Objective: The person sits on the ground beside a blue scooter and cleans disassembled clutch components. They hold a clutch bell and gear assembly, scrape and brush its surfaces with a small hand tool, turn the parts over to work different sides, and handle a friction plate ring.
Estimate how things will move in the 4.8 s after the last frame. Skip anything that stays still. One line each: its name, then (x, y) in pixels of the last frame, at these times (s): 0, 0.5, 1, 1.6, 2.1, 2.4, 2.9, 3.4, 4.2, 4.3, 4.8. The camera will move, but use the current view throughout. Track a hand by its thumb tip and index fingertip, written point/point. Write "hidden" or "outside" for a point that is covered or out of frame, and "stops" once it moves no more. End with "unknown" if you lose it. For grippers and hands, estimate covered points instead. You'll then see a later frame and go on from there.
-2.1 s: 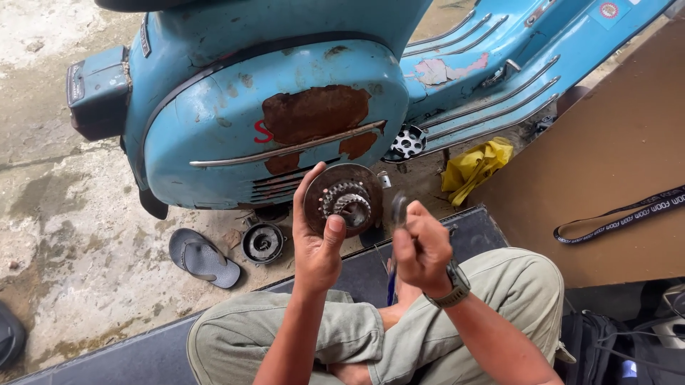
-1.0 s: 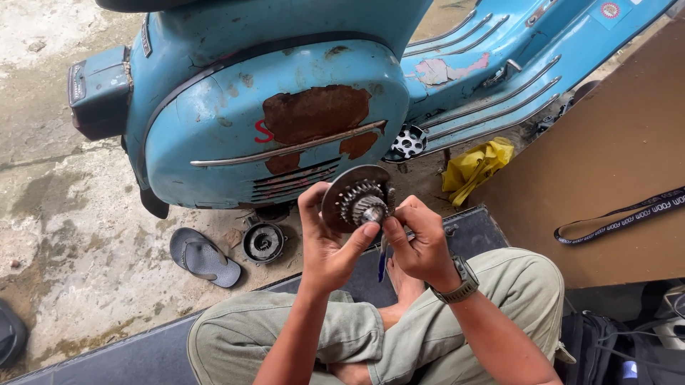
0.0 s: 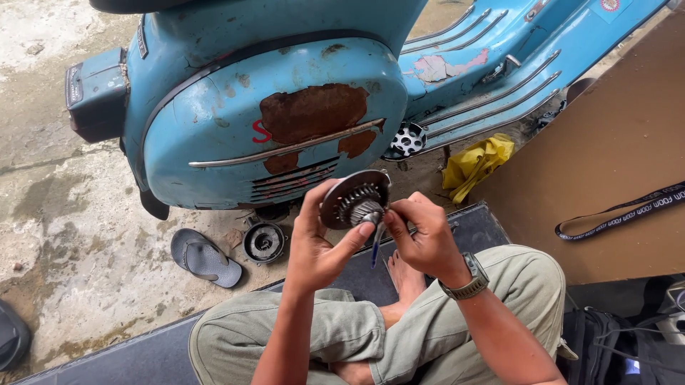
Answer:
round metal clutch gear plate: (356, 200) (357, 201) (354, 203) (347, 193) (346, 193) (343, 194) (357, 201) (369, 207) (376, 208) (372, 208) (361, 209)
small blue-handled brush: (381, 222) (381, 220) (390, 218) (390, 211) (398, 209) (405, 202) (413, 201) (417, 204) (420, 204) (420, 200) (430, 196)
left hand: (374, 228)/(344, 178) (378, 227)/(348, 179) (373, 221)/(348, 177) (352, 205)/(328, 169) (365, 216)/(326, 173) (367, 215)/(331, 176) (385, 230)/(350, 182) (390, 235)/(364, 183) (393, 235)/(361, 185) (389, 234)/(358, 184) (368, 226)/(358, 185)
right hand: (387, 212)/(384, 225) (383, 211)/(386, 223) (389, 207)/(390, 218) (390, 205)/(386, 206) (392, 207)/(387, 206) (400, 203)/(396, 204) (404, 202)/(399, 202) (407, 204)/(400, 204) (412, 203)/(419, 202) (414, 202)/(422, 202) (422, 195)/(429, 198)

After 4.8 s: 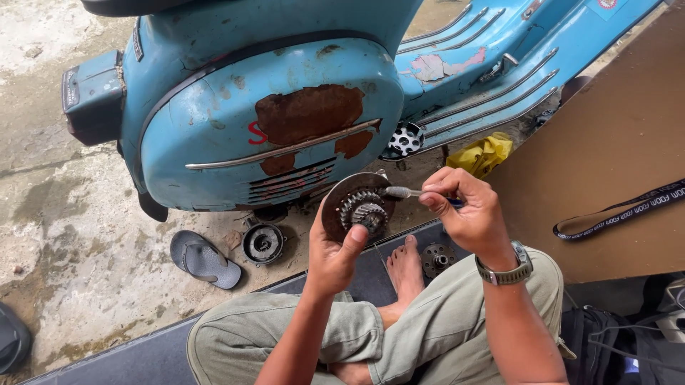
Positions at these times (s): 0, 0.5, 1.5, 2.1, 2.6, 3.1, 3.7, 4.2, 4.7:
round metal clutch gear plate: (359, 209) (362, 206) (375, 214) (371, 214) (383, 221) (385, 223) (384, 224) (384, 224) (384, 235)
small blue-handled brush: (428, 196) (415, 200) (423, 199) (428, 196) (428, 192) (417, 199) (438, 187) (439, 191) (418, 203)
left hand: (366, 226)/(356, 185) (376, 226)/(352, 174) (401, 242)/(377, 186) (396, 240)/(378, 186) (405, 249)/(390, 195) (402, 249)/(391, 197) (402, 247)/(386, 196) (403, 245)/(388, 197) (398, 253)/(397, 213)
right hand: (420, 194)/(427, 198) (407, 202)/(414, 201) (420, 197)/(419, 196) (423, 195)/(422, 195) (427, 189)/(425, 189) (418, 199)/(417, 193) (434, 189)/(433, 185) (436, 191)/(433, 187) (419, 199)/(415, 199)

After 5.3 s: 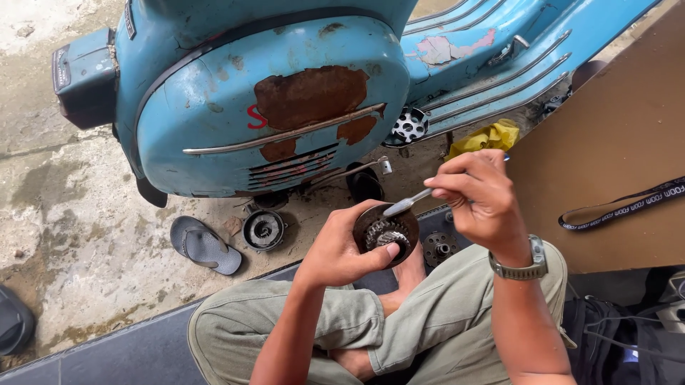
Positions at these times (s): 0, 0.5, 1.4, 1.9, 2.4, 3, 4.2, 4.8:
round metal clutch gear plate: (385, 234) (387, 236) (386, 231) (387, 232) (382, 227) (374, 188) (372, 208) (356, 196)
small blue-handled brush: (437, 188) (431, 193) (424, 196) (413, 202) (422, 204) (449, 169) (409, 235) (456, 169)
left hand: (394, 253)/(398, 219) (395, 256)/(400, 222) (397, 239)/(396, 209) (398, 241)/(396, 212) (395, 236)/(387, 204) (383, 200)/(367, 168) (325, 200)/(372, 164) (346, 204)/(360, 161)
right hand: (429, 191)/(425, 189) (425, 196)/(420, 194) (420, 195)/(418, 193) (407, 200)/(407, 201) (398, 202)/(396, 207) (426, 171)/(420, 158) (367, 228)/(384, 193) (464, 162)/(450, 158)

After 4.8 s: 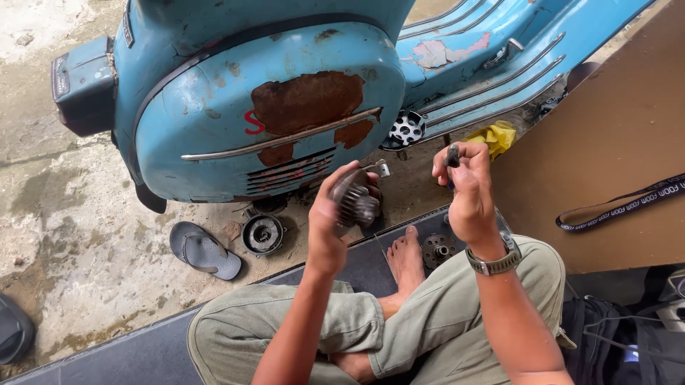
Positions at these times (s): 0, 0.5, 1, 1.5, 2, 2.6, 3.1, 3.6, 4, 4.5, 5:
round metal clutch gear plate: (354, 197) (343, 201) (366, 214) (368, 216) (373, 219) (381, 220) (379, 214) (396, 224) (363, 256) (349, 242) (341, 235)
small blue-handled brush: (453, 169) (434, 175) (413, 185) (414, 188) (422, 185) (423, 175) (434, 171) (434, 197) (401, 234) (420, 222) (405, 217)
left hand: (344, 205)/(358, 162) (297, 194)/(346, 157) (320, 196)/(377, 171) (319, 194)/(382, 175) (325, 195)/(392, 181) (334, 192)/(402, 178) (328, 199)/(401, 161) (354, 205)/(393, 187) (378, 266)/(353, 235) (385, 256)/(322, 217) (347, 234)/(328, 219)
right hand: (461, 162)/(447, 158) (431, 174)/(427, 168) (405, 187)/(403, 177) (408, 190)/(405, 182) (416, 187)/(413, 179) (421, 173)/(417, 167) (434, 173)/(423, 166) (430, 205)/(423, 190) (402, 238)/(391, 225) (420, 231)/(422, 210) (405, 225)/(401, 209)

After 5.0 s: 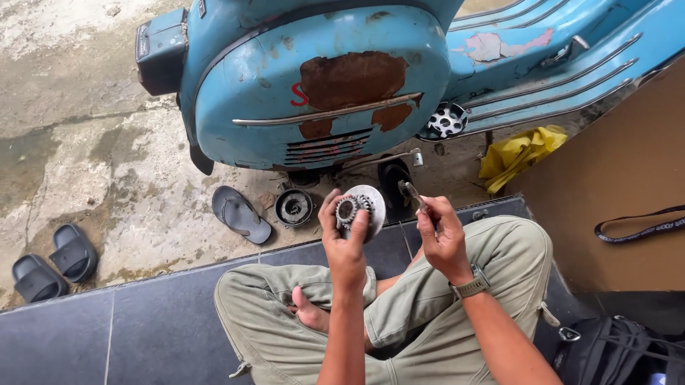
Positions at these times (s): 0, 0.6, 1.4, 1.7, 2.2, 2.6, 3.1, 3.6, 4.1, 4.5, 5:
round metal clutch gear plate: (359, 213) (369, 217) (389, 231) (395, 233) (391, 235) (393, 237) (393, 235) (385, 233) stops
small blue-handled brush: (424, 205) (426, 186) (420, 205) (426, 212) (435, 205) (436, 206) (424, 214) (414, 217) (426, 209) (423, 212) (409, 220)
left hand: (364, 212)/(349, 196) (318, 209)/(376, 192) (358, 224)/(384, 224) (365, 224)/(390, 227) (363, 223)/(385, 224) (365, 224)/(387, 226) (363, 223)/(388, 224) (357, 221)/(379, 225) (358, 220)/(382, 221) (355, 220)/(380, 217) (353, 221)/(376, 221)
right hand: (423, 213)/(421, 197) (428, 193)/(425, 180) (430, 205)/(424, 200) (434, 210)/(428, 203) (439, 208)/(433, 200) (440, 210)/(434, 201) (433, 215)/(424, 207) (422, 217)/(414, 209) (431, 212)/(423, 204) (428, 215)/(420, 206) (418, 219)/(412, 212)

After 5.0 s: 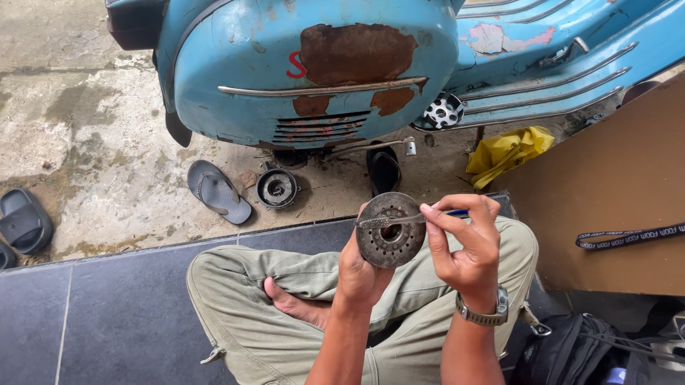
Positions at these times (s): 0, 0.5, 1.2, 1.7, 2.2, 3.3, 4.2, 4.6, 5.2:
round metal clutch gear plate: (390, 229) (377, 227) (376, 230) (385, 232) (384, 232) (381, 230) (386, 232) stops
small blue-handled brush: (420, 217) (431, 204) (424, 212) (408, 227) (424, 218) (425, 218) (420, 222) (420, 218) (407, 227)
left hand: (359, 214)/(385, 217) (353, 212)/(377, 217) (348, 215)/(372, 217) (355, 221)/(378, 206) (356, 220)/(379, 210) (350, 217)/(377, 211) (356, 221)/(382, 210) stops

